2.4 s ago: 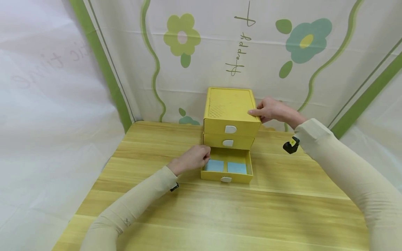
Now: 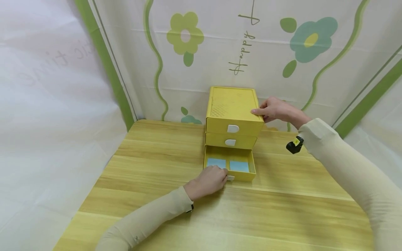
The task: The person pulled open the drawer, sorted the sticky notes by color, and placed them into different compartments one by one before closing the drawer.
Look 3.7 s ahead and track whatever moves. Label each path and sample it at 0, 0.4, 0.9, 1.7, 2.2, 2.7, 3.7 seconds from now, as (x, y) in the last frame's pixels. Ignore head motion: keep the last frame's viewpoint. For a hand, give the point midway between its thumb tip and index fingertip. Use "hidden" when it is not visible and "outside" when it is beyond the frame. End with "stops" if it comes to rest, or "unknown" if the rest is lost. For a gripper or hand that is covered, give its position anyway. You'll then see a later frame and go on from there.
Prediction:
yellow drawer with white handle: (230, 168) (230, 167) (230, 166) (230, 163) (230, 159) (229, 156) (229, 154)
left hand: (226, 179) (226, 177) (226, 176) (225, 171) (225, 166) (226, 160) (225, 156)

